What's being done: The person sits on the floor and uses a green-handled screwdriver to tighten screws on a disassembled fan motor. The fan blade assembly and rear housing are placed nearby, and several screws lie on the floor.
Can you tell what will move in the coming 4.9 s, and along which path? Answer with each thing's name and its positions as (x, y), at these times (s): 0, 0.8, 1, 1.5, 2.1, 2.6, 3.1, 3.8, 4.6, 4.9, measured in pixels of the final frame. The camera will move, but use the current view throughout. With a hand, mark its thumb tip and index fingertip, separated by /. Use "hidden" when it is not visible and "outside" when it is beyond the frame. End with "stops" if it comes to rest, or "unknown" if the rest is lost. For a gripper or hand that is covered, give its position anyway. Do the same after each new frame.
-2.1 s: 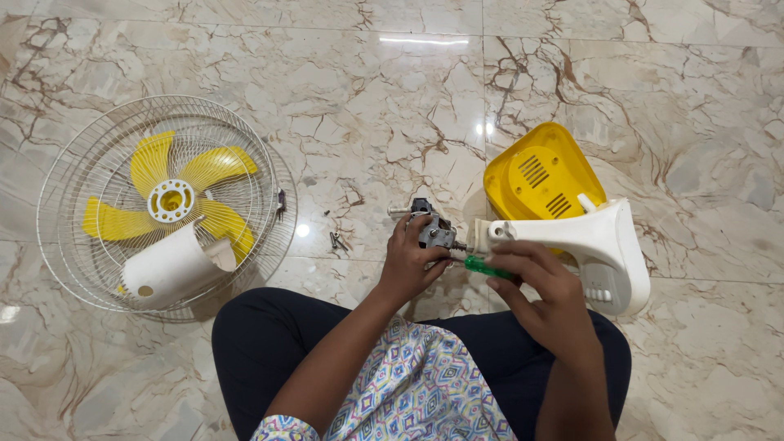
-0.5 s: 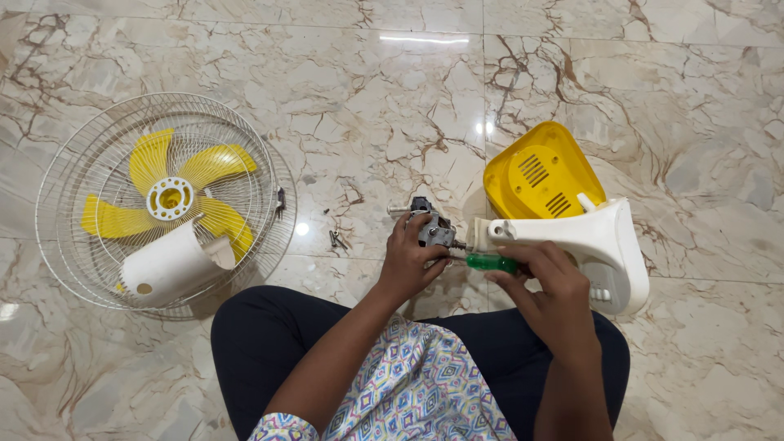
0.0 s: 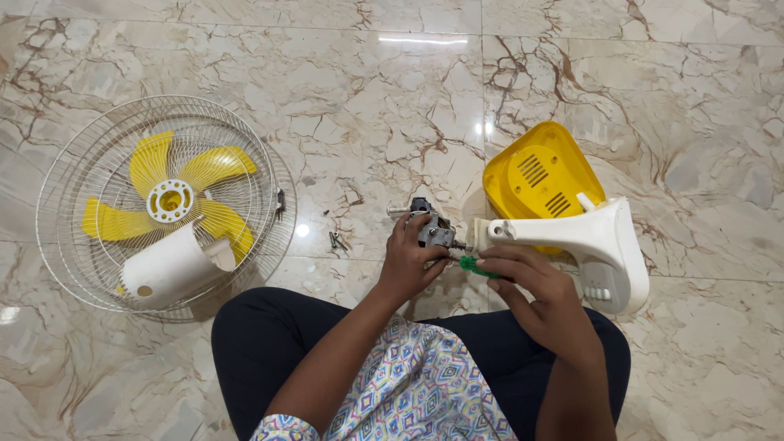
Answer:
green-handled screwdriver: (474, 266) (483, 248) (478, 255) (487, 272) (494, 283) (499, 275) (491, 275) (491, 273) (483, 273) (488, 279)
gray metal fan motor: (430, 229) (436, 232) (435, 232) (433, 235) (435, 242) (436, 245) stops
left hand: (446, 264)/(444, 255) (448, 262)/(449, 250) (446, 262)/(448, 251) (435, 264)/(442, 242) (442, 270)/(436, 224) (441, 281)/(439, 224) (445, 281)/(443, 233) (444, 278)/(442, 231) (444, 281)/(444, 231) (443, 277)/(445, 237)
right hand: (491, 284)/(483, 261) (495, 250)/(500, 223) (481, 259)/(491, 238) (484, 278)/(510, 262) (495, 278)/(516, 265) (507, 275)/(543, 259) (512, 275)/(528, 261) (514, 277)/(529, 255) (501, 272)/(511, 255) (491, 275)/(524, 267)

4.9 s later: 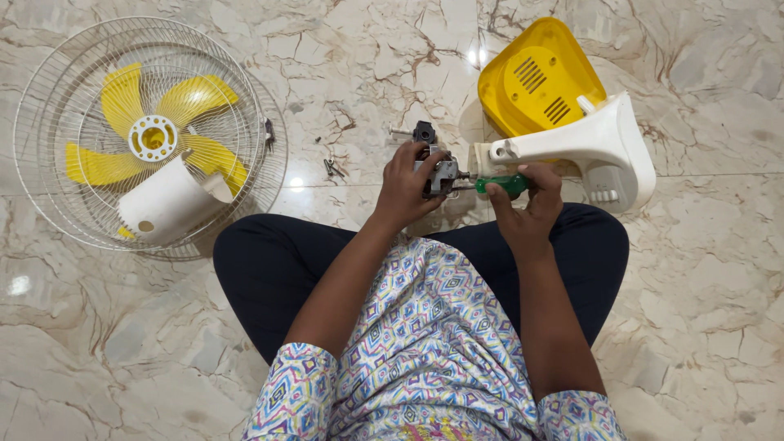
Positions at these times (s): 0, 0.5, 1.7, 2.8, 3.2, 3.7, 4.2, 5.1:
right hand: (490, 183)/(524, 169) (501, 184)/(497, 169) (494, 192)/(513, 169) (479, 198)/(500, 178) (502, 191)/(498, 167) (500, 191)/(520, 171) (511, 184)/(512, 162) (508, 195)/(508, 173)

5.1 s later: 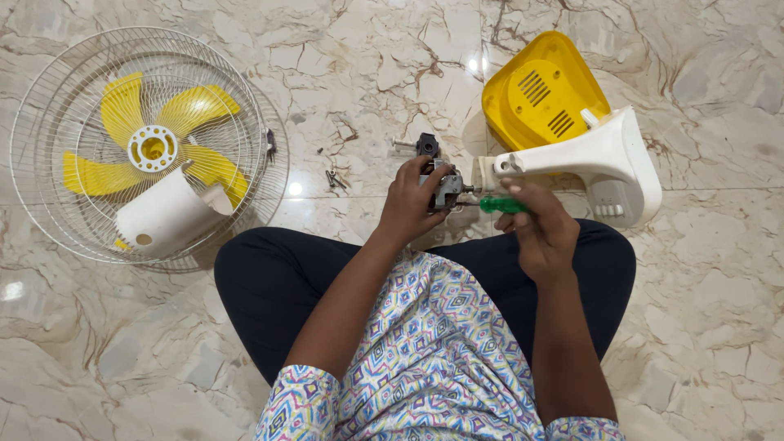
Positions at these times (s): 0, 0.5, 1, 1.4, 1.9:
right hand: (514, 211)/(515, 189) (503, 215)/(527, 198) (506, 209)/(515, 193) (489, 227)/(506, 211) (518, 192)/(529, 176)

